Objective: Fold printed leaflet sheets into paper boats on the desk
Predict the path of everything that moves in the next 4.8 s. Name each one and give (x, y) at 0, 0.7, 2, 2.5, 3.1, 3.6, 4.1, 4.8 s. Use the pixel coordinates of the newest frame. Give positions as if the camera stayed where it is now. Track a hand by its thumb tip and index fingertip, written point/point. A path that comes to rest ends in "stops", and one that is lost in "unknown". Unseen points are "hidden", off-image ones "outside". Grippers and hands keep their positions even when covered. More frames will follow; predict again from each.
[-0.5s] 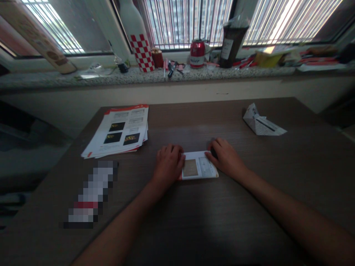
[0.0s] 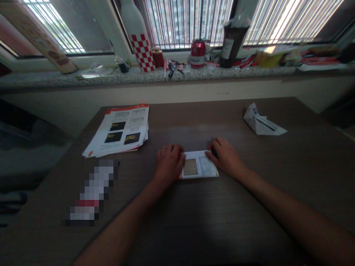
left hand: (183, 155)/(182, 153) (195, 167)/(194, 158) (196, 172)/(197, 156) (186, 175)/(192, 158) (188, 176)/(192, 158) (192, 177)/(191, 160) (192, 192)/(202, 177) (189, 199)/(202, 185)
right hand: (207, 152)/(209, 151) (206, 152)/(208, 152) (197, 175)/(196, 151) (197, 174)/(196, 151) (211, 173)/(206, 152) (199, 163)/(192, 147) stops

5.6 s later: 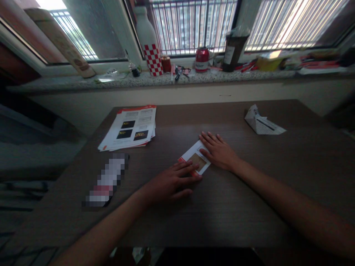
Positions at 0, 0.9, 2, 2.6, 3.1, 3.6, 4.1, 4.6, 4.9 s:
folded printed leaflet sheet: (197, 157) (189, 154) (198, 155) (198, 154) (199, 156) (193, 150) stops
left hand: (191, 193)/(203, 180) (200, 173)/(206, 161) (185, 170)/(192, 161) (188, 172)/(195, 163) (185, 154)/(186, 156) (166, 145)/(167, 149) (173, 153)/(177, 150) (188, 168)/(194, 162) (187, 166)/(194, 160)
right hand: (200, 151)/(199, 135) (211, 163)/(204, 156) (217, 160)/(214, 154) (215, 166)/(212, 162) (212, 177)/(204, 168) (213, 180)/(206, 165) (213, 179)/(206, 166) (214, 177)/(206, 166) (219, 176)/(208, 161)

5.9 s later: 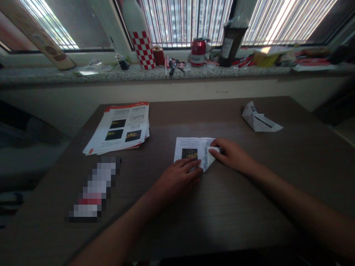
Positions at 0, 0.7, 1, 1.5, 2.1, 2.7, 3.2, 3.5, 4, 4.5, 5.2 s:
left hand: (197, 180)/(203, 172) (199, 181)/(207, 166) (200, 182)/(207, 168) (199, 182)/(207, 167) (199, 181)/(206, 168) stops
right hand: (210, 151)/(212, 151) (204, 149)/(205, 146) (204, 148)/(205, 146) (208, 164)/(202, 153) (209, 167)/(200, 157) (209, 167)/(201, 158) (207, 162)/(202, 158) stops

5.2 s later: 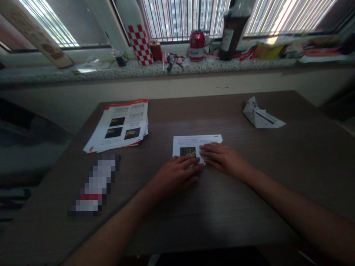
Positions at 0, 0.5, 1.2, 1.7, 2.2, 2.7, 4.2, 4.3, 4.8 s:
left hand: (196, 179)/(204, 167) (196, 177)/(204, 166) (200, 171)/(206, 162) (203, 166)/(204, 152) (204, 166)/(204, 150) (204, 166)/(202, 149) stops
right hand: (206, 161)/(199, 155) (206, 161)/(199, 156) (207, 161)/(199, 154) (206, 161)/(200, 155) (207, 160)/(201, 158) (215, 178)/(203, 166) (227, 154)/(220, 138) (227, 153)/(221, 136) (223, 163)/(213, 151)

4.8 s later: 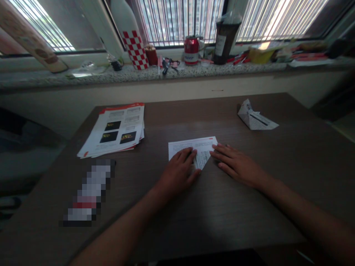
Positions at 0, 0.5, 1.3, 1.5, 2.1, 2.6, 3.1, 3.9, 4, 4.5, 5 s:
left hand: (199, 170)/(198, 151) (192, 180)/(203, 171) (193, 182)/(205, 170) (193, 182)/(204, 170) (193, 181)/(203, 169) (194, 184)/(204, 172) (193, 186)/(202, 175) (195, 188)/(203, 177) (195, 187)/(203, 177) (193, 186)/(203, 178) (181, 179)/(191, 170)
right hand: (219, 165)/(210, 153) (219, 166)/(210, 156) (215, 171)/(205, 158) (215, 170)/(205, 158) (215, 172)/(205, 158) (216, 178)/(205, 166) (217, 167)/(209, 155) (214, 168)/(204, 157) (210, 168)/(201, 159) (207, 167)/(200, 161) (208, 167)/(200, 161)

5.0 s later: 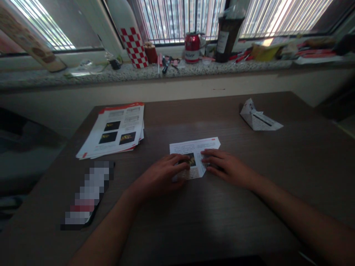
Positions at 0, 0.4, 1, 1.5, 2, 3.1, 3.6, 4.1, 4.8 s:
left hand: (182, 181)/(192, 172) (177, 182)/(192, 166) (176, 178)/(186, 166) (178, 173)/(187, 163) (180, 171)/(185, 171) (190, 159)/(192, 155) (190, 178)/(197, 164) (192, 181)/(199, 164) (196, 178)/(200, 159)
right hand: (209, 169)/(201, 163) (209, 171)/(201, 163) (209, 171)/(203, 161) (204, 173)/(202, 159) (206, 175)/(201, 163) (206, 181)/(194, 172) (209, 179)/(197, 166) (207, 172)/(199, 157) (206, 172)/(199, 157)

